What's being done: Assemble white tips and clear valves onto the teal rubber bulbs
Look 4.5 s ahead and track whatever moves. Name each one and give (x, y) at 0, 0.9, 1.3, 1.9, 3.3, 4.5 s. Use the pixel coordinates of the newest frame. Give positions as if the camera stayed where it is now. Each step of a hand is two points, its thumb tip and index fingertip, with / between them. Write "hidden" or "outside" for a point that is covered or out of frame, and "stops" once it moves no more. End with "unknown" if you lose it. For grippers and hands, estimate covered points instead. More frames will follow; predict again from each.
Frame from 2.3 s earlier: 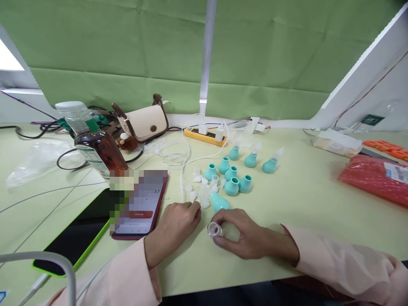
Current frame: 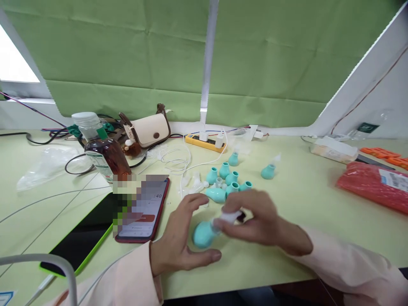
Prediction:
teal rubber bulb: (204, 235) (199, 225) (207, 233) (226, 237) (226, 229) (220, 241)
clear plastic valve connector: (218, 224) (209, 217) (213, 205) (211, 215) (210, 208) (205, 239)
white cone tip: (231, 218) (214, 215) hidden hidden hidden hidden
left hand: (216, 244)/(210, 205) (209, 220)/(211, 218) (206, 215)/(207, 217) (211, 224)/(207, 228) (207, 214)/(206, 219) (210, 222)/(197, 246)
right hand: (220, 217)/(234, 217) (206, 182)/(212, 181) (212, 225)/(202, 212) (218, 225)/(214, 234) (218, 214)/(214, 222) (209, 258)/(210, 252)

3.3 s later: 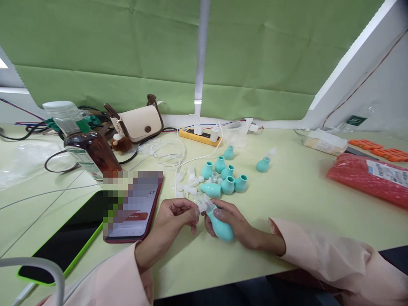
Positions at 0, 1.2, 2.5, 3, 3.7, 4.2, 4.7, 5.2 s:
teal rubber bulb: (221, 226) (215, 238) (246, 171) stops
teal rubber bulb: (263, 165) (263, 165) hidden (268, 159) (209, 226) (222, 239) (222, 234) (220, 239)
clear plastic valve connector: (205, 204) (200, 237) (203, 198) stops
clear plastic valve connector: (269, 156) (269, 156) hidden hidden (214, 203) (210, 217) (212, 210) (210, 212)
white cone tip: (273, 151) (273, 151) (273, 151) (280, 146) (218, 191) (205, 206) (207, 199) (206, 200)
left hand: (201, 210)/(200, 216) (205, 219)/(192, 244) (192, 214)/(208, 208) (200, 213)/(206, 208) (221, 242)/(205, 224) (210, 223)/(206, 229) (204, 221)/(209, 213) (202, 223)/(209, 221)
right hand: (213, 211)/(209, 218) (204, 255)/(205, 249) (245, 165)/(246, 161) (272, 144)/(274, 149) (215, 205)/(209, 210) (213, 215)/(211, 233) (215, 212)/(212, 227) (213, 210)/(213, 229)

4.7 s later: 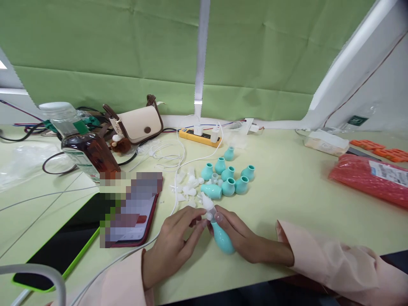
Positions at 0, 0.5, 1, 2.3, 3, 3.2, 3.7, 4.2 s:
teal rubber bulb: (222, 238) (220, 243) (218, 243) (224, 233) (224, 216) (220, 237) (221, 256) (267, 147)
clear plastic valve connector: (212, 213) (210, 215) (208, 218) (205, 235) (205, 212) (199, 236) (200, 247) (201, 209)
white cone tip: (207, 202) (206, 203) (205, 207) (188, 224) (194, 203) hidden hidden hidden
left hand: (204, 224)/(210, 217) (202, 227)/(209, 224) (201, 229)/(205, 227) (193, 205)/(182, 241) (193, 212)/(197, 202) (208, 235)/(202, 231) (207, 221)/(195, 255) (194, 215)/(203, 207)
right hand: (215, 215)/(212, 230) (213, 214)/(214, 233) (212, 220)/(210, 232) (211, 244)/(206, 236) (208, 222)/(207, 216) (205, 244)/(205, 238) (212, 275)/(213, 260) (259, 146)/(261, 140)

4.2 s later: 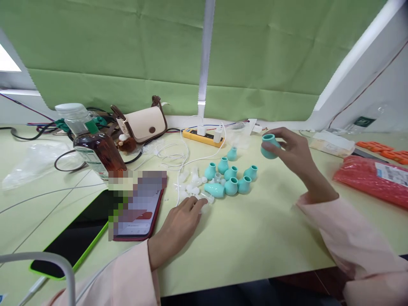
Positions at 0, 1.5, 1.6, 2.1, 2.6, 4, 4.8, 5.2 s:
teal rubber bulb: (270, 147) (249, 164) stops
teal rubber bulb: (232, 155) (227, 234) (227, 236) (227, 228) (220, 211) (231, 214) (227, 220) (221, 216)
clear plastic valve connector: hidden (215, 230) (215, 232) (213, 208) (208, 192) (211, 207) (212, 208) (209, 203)
white cone tip: hidden (202, 229) (206, 230) (205, 219) (201, 202) hidden hidden hidden
left hand: (197, 213)/(206, 205) (211, 225)/(196, 242) (209, 216)/(194, 241) (209, 221)/(204, 223) (198, 206)/(203, 197) (209, 218)/(204, 203) (206, 217)/(209, 226) (203, 212)/(203, 212)
right hand: (262, 146)/(264, 140) (213, 241)/(213, 236) (213, 241)/(210, 234) (215, 213)/(208, 214) (210, 194)/(210, 204) (218, 218)/(217, 205) (216, 222)/(219, 204) (215, 222)/(214, 201)

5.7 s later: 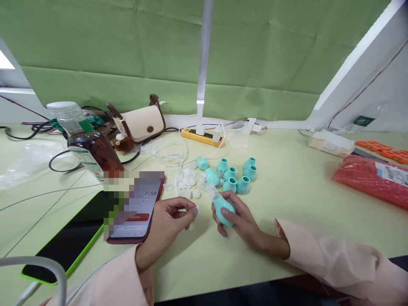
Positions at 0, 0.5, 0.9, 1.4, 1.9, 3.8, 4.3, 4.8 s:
teal rubber bulb: (224, 211) (222, 210) (220, 233) (221, 237) (226, 203) (209, 182) (203, 182) hidden
clear plastic valve connector: (212, 193) (204, 204) (205, 229) (201, 235) (205, 233) hidden hidden hidden
left hand: (197, 209)/(196, 213) (192, 207)/(199, 203) (205, 223)/(201, 233) (202, 216)/(201, 237) (209, 231)/(197, 233) unknown
right hand: (222, 209)/(218, 202) (210, 218)/(211, 205) (206, 243)/(204, 229) (209, 253)/(206, 237) (216, 212)/(214, 201) (204, 181)/(207, 178) (197, 188)/(196, 184) (189, 191)/(188, 189)

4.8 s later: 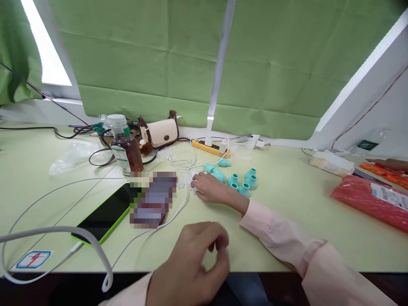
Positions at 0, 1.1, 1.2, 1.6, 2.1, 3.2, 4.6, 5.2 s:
left hand: (218, 243)/(218, 238) (194, 192)/(192, 193) (198, 191)/(198, 188) (198, 200)/(199, 201) (212, 209)/(211, 199) (218, 208)/(216, 202) (214, 202)/(214, 196) (215, 205)/(214, 200)
right hand: (197, 191)/(195, 189) (209, 203)/(206, 205) (215, 209)/(211, 211) (213, 212)/(213, 214) (220, 208)/(219, 205) (218, 211)/(217, 211) (223, 211)/(216, 203) (225, 205)/(221, 200)

